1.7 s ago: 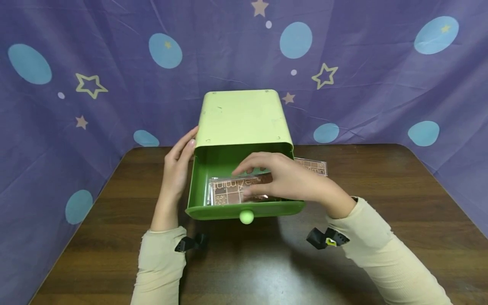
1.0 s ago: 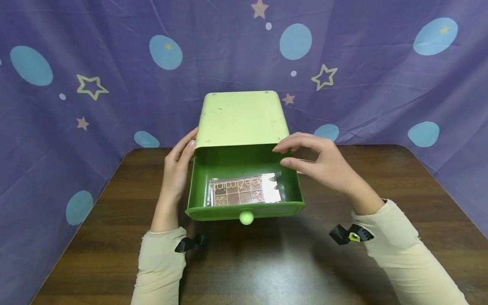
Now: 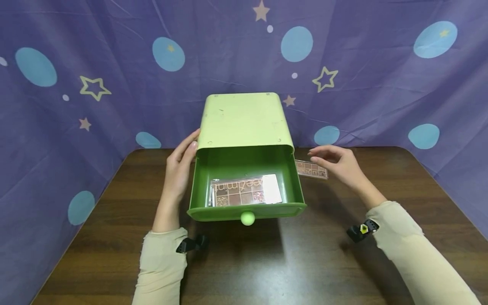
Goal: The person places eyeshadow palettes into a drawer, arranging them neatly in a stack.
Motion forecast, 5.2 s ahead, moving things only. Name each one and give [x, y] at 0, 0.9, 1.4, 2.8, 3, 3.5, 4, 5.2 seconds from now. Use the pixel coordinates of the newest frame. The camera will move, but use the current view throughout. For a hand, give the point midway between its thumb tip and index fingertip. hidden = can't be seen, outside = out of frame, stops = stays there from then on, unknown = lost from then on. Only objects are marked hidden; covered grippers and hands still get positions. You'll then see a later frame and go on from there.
clear eyeshadow palette with peach and brown shades: [310, 169] [310, 170] [308, 168] [310, 165] [313, 164] [318, 165] [324, 170] [300, 181]
right hand: [307, 156] [301, 162] [300, 164] [304, 164] [306, 164] [310, 167] [316, 172] [290, 186]

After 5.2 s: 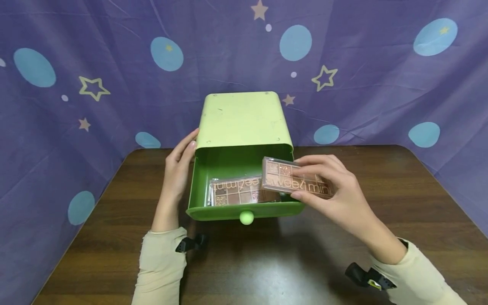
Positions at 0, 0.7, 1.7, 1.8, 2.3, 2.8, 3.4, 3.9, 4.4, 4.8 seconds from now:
clear eyeshadow palette with peach and brown shades: [298, 180] [257, 183] [245, 188] [245, 189] [247, 190] [247, 190] [247, 190] [247, 190] [247, 187] [247, 179]
right hand: [289, 186] [246, 188] [236, 188] [238, 184] [245, 185] [248, 226] [240, 225] [238, 222] [238, 219] [237, 210]

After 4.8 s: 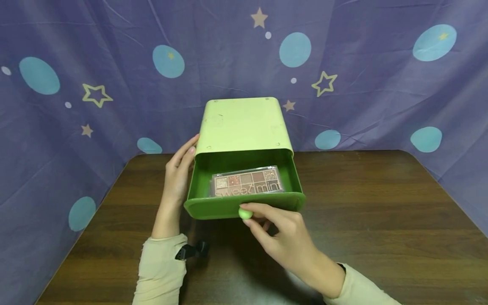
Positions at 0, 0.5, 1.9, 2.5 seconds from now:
clear eyeshadow palette with peach and brown shades: [246, 184] [246, 176] [246, 156] hidden
green plastic drawer with round knob: [245, 185] [244, 180] [243, 167] [244, 161]
right hand: [237, 215] [236, 206] [235, 176] [236, 168]

